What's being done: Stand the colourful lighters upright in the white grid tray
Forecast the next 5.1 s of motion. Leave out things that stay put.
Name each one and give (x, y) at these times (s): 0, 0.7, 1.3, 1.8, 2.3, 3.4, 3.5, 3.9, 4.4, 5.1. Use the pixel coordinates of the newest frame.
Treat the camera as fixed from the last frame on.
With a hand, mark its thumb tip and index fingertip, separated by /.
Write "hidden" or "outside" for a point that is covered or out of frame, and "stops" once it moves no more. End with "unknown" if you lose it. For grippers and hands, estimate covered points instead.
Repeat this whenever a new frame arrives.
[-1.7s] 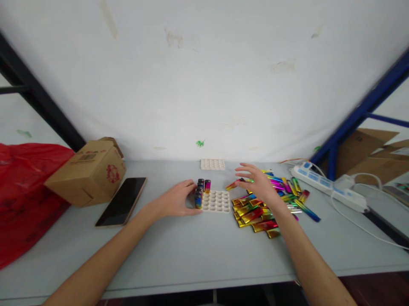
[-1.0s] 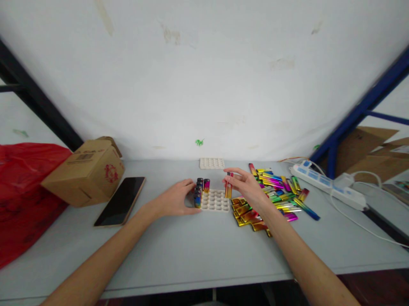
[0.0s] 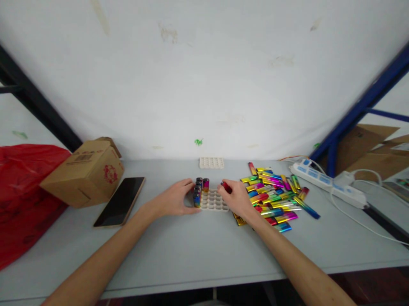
red and gold lighter: (228, 189) (229, 188) (214, 193) (204, 190) (204, 186) stops
blue and gold lighter: hidden hidden hidden hidden hidden (232, 173) (231, 172) (225, 178) (227, 182) (229, 187)
right hand: (218, 186)/(226, 194) (218, 184)/(227, 193) (211, 185)/(212, 191) (207, 190)/(205, 189) (236, 193)/(234, 194) (231, 171)/(235, 173) (231, 172)/(236, 173) (221, 180)/(219, 176) unknown

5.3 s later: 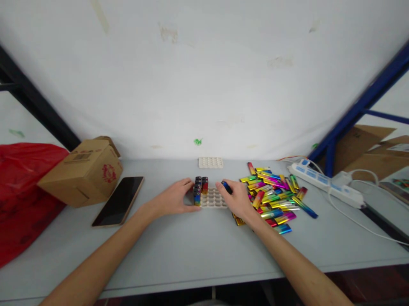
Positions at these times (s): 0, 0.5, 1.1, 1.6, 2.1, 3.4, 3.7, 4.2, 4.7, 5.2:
blue and gold lighter: (228, 188) (223, 183) (209, 194) (205, 189) stops
red and gold lighter: (251, 169) (251, 169) (251, 169) (251, 169) (249, 170) (227, 179) (227, 185) (225, 186) (223, 185) (211, 194)
right hand: (215, 183)/(227, 195) (215, 181)/(218, 189) (205, 191)/(210, 195) (219, 180)/(220, 186) (248, 173)/(247, 176) (218, 175)/(224, 189) (215, 181)/(224, 193) (211, 181)/(223, 193) (212, 181)/(219, 190) (207, 188)/(215, 198)

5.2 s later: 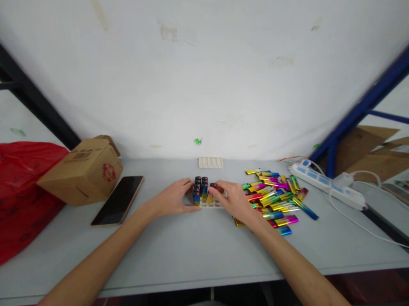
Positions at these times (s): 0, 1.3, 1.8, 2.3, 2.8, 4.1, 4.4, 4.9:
green and gold lighter: (250, 185) (235, 173) (229, 173) (232, 181) (229, 188) (217, 197) (208, 198) (205, 197)
right hand: (206, 188)/(215, 198) (232, 177)/(229, 172) (231, 169)/(231, 170) (220, 174)/(228, 189) (215, 183)/(228, 195) (208, 191)/(213, 199) (204, 199)/(204, 199) (210, 196)/(216, 197)

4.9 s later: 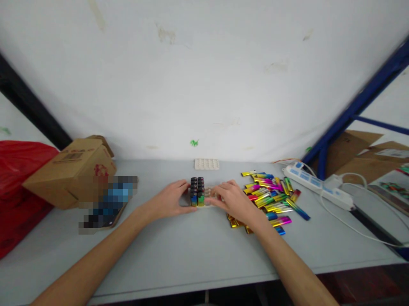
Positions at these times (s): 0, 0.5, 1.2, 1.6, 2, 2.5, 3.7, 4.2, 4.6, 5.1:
magenta and gold lighter: hidden (249, 186) (223, 186) (224, 181) (229, 185) (227, 185) (216, 188) (206, 187) stops
right hand: (205, 197)/(212, 199) (250, 189)/(245, 189) (217, 179)/(223, 187) (217, 177)/(218, 188) (219, 182)/(229, 193) (213, 179)/(226, 194) (211, 183)/(214, 191) (207, 191)/(207, 190) (234, 193)/(234, 196) (235, 189)/(234, 191)

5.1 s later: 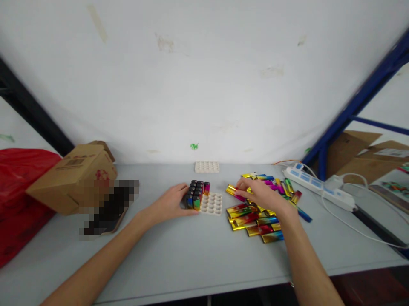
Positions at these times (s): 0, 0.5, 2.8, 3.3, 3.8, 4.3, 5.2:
red and gold lighter: (237, 193) (222, 184) (222, 191) (216, 194) (206, 193) stops
gold lighter: (249, 175) (249, 175) (249, 175) (249, 175) (249, 175) (249, 175) (230, 179)
right hand: (235, 192)/(235, 193) (221, 177)/(217, 183) (210, 189)/(218, 195) (211, 188)/(219, 199) (205, 195)/(209, 194) (253, 176)/(246, 169) (227, 175)/(229, 178)

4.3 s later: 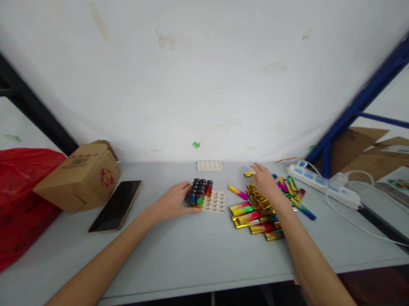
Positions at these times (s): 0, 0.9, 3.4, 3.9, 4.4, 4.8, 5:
gold lighter: (251, 173) (233, 177) (223, 190) (210, 193) stops
right hand: (256, 174)/(249, 167) (229, 173)/(231, 176) (218, 182)/(218, 191) (210, 191)/(213, 193) (214, 187)/(219, 190) (252, 176)/(249, 171) (241, 181)/(241, 179)

